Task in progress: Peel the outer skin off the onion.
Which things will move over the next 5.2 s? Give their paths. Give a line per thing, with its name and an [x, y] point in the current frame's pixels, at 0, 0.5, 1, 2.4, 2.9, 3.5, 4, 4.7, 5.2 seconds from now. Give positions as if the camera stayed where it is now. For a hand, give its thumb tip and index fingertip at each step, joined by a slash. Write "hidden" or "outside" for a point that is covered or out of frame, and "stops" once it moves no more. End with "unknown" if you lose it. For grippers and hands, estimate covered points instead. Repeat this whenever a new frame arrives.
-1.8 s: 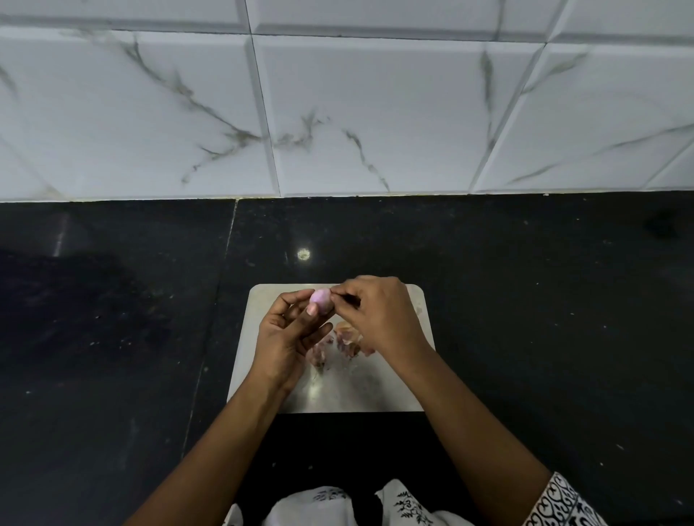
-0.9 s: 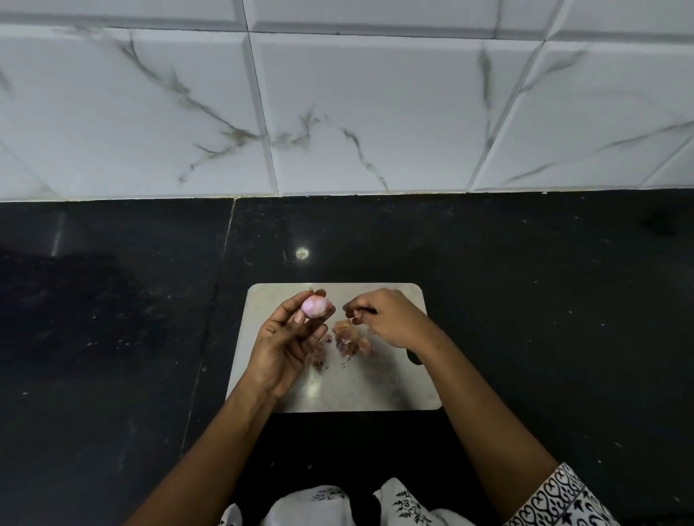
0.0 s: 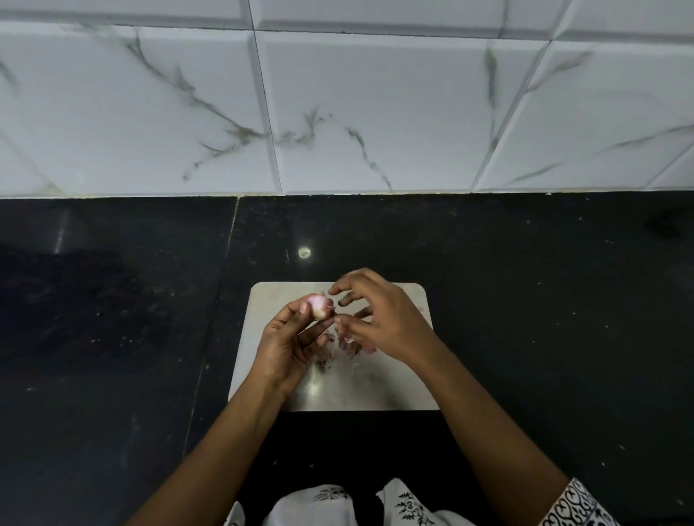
small red onion: [320, 307] [327, 308] [327, 303] [330, 297] [324, 304] [317, 304] [317, 304] [323, 304] [318, 309]
left hand: [314, 308]/[324, 298] [319, 305]/[328, 303] [317, 295]/[327, 299] [328, 303]/[325, 287] [320, 311]/[325, 293] [320, 313]/[322, 291] [314, 311]/[321, 293] [319, 311]/[313, 285] [319, 314]/[321, 298]
right hand: [336, 317]/[330, 294] [336, 314]/[331, 298] [335, 309]/[329, 295] [338, 295]/[347, 294] [363, 302]/[353, 300] [330, 307]/[332, 302] [322, 298]/[327, 299] [353, 291]/[355, 288] [356, 298]/[345, 299]

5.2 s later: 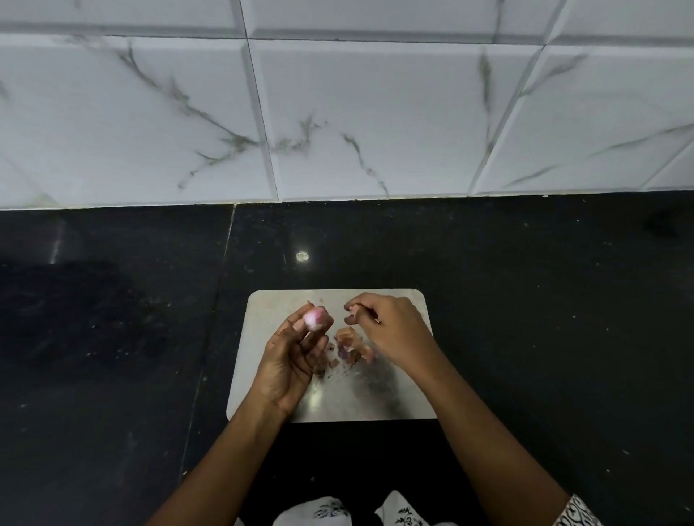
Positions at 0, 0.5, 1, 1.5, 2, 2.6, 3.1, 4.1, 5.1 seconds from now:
left hand: [317, 325]/[319, 307] [326, 334]/[314, 306] [317, 325]/[315, 309] [322, 319]/[327, 295] [326, 328]/[329, 307] [326, 329]/[329, 301] [333, 326]/[339, 300] [330, 322]/[344, 298] [340, 323]/[328, 290]
right hand: [354, 306]/[344, 308] [353, 310]/[347, 302] [339, 331]/[330, 314] [323, 325]/[325, 311] [323, 335]/[321, 319] [328, 332]/[328, 316] [336, 329]/[335, 310] [334, 316]/[328, 304] [336, 304]/[333, 292]

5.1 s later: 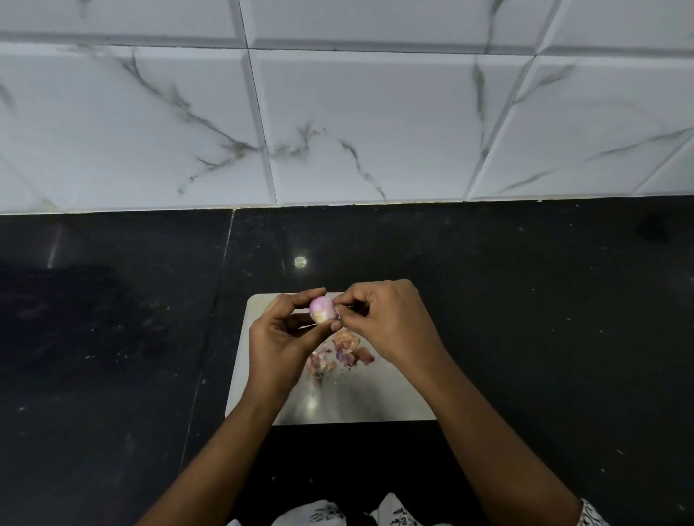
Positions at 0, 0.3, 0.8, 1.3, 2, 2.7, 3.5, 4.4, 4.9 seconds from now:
small red onion: [323, 310] [322, 309] [327, 311] [315, 322] [323, 324] [325, 326] [321, 315] [321, 318] [315, 317]
left hand: [338, 325]/[326, 292] [337, 321]/[325, 291] [337, 329]/[330, 295] [322, 338]/[317, 306] [328, 337]/[326, 308] [330, 341]/[330, 307] [330, 321]/[324, 298] [316, 319]/[328, 304] [302, 313]/[321, 311]
right hand: [334, 305]/[331, 294] [324, 309]/[337, 303] [348, 289]/[350, 288] [347, 323]/[347, 318] [333, 318]/[331, 306] [330, 320]/[336, 315] [329, 315]/[334, 313] [344, 310]/[353, 309] [344, 323]/[343, 317]

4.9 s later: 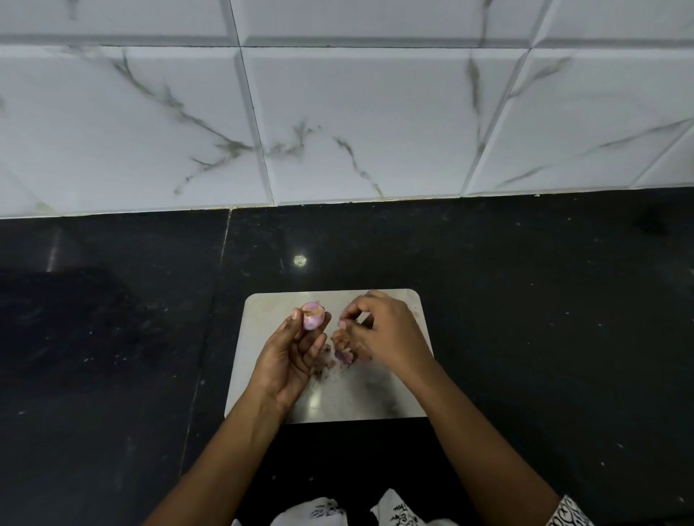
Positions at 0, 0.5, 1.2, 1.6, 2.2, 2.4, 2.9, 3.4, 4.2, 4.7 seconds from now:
small red onion: [312, 316] [318, 313] [317, 311] [318, 312] [322, 312] [324, 306] [321, 309] [327, 314] [334, 337] [331, 328]
left hand: [299, 312]/[319, 310] [316, 311]/[325, 307] [314, 301]/[323, 292] [319, 314]/[326, 300] [315, 307]/[333, 297] [314, 302]/[336, 292] [314, 308]/[330, 308] [315, 306]/[338, 316] [331, 313]/[345, 340] [321, 319]/[342, 327]
right hand: [341, 321]/[341, 315] [322, 315]/[325, 308] [331, 313]/[325, 290] [330, 309]/[328, 297] [321, 306]/[340, 306] [330, 305]/[343, 304] [354, 307]/[353, 302] [336, 316]/[325, 298] [347, 330]/[348, 329] [356, 342]/[355, 340]

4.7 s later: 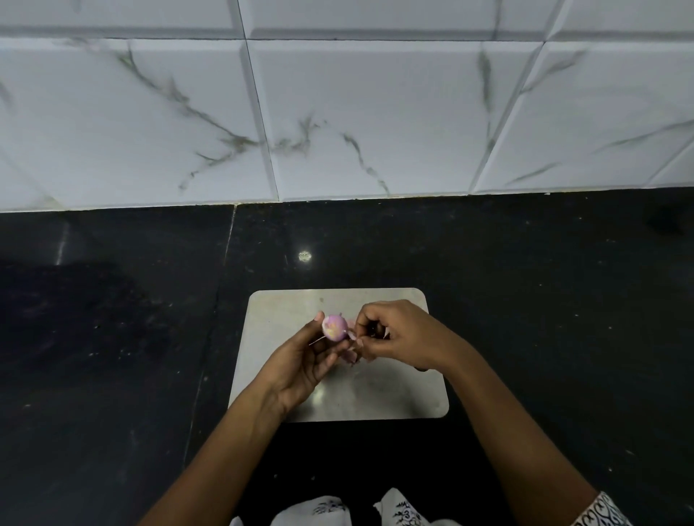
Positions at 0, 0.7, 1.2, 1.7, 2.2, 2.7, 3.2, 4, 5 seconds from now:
small red onion: [335, 328] [328, 323] [333, 326] [326, 322] [317, 323] [329, 326] stops
left hand: [325, 318]/[346, 327] [319, 314]/[342, 312] [339, 338]/[343, 308] [324, 334]/[333, 306] [311, 316]/[328, 318] [323, 311]/[341, 322] [328, 304]/[345, 322] [328, 306]/[342, 323] [323, 319]/[344, 320]
right hand: [360, 342]/[359, 340] [359, 321]/[357, 311] [336, 327]/[340, 318] [364, 306]/[359, 302] [346, 325]/[350, 315] [338, 326]/[332, 312] [341, 326]/[341, 315] [339, 321]/[342, 315] [357, 323]/[349, 314]

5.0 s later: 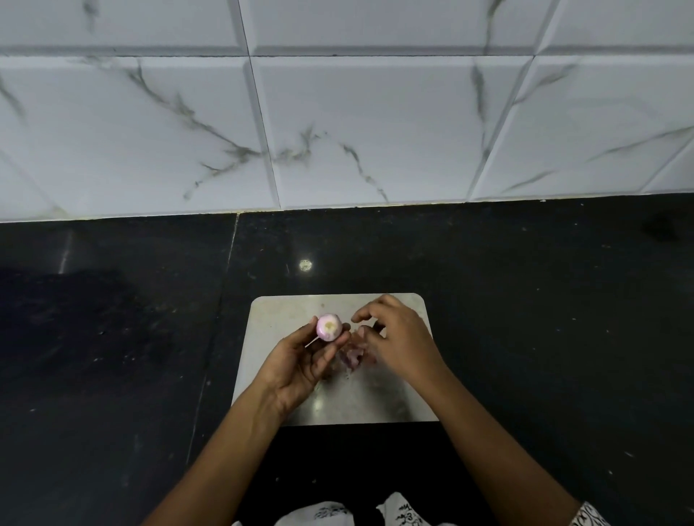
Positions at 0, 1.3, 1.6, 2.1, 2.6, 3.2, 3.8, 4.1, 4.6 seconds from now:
left hand: [323, 322]/[344, 324] [332, 318]/[356, 317] [347, 326]/[350, 310] [339, 332]/[340, 305] [337, 333]/[338, 302] [333, 333]/[339, 310] [344, 335]/[338, 300] [346, 340]/[338, 301] [339, 339]/[337, 303]
right hand: [357, 327]/[349, 318] [352, 323]/[358, 324] [343, 329]/[344, 308] [344, 325]/[334, 315] [341, 326]/[339, 320] [342, 330]/[338, 318] [354, 308]/[349, 291] [350, 316]/[344, 309] [329, 312]/[346, 313]

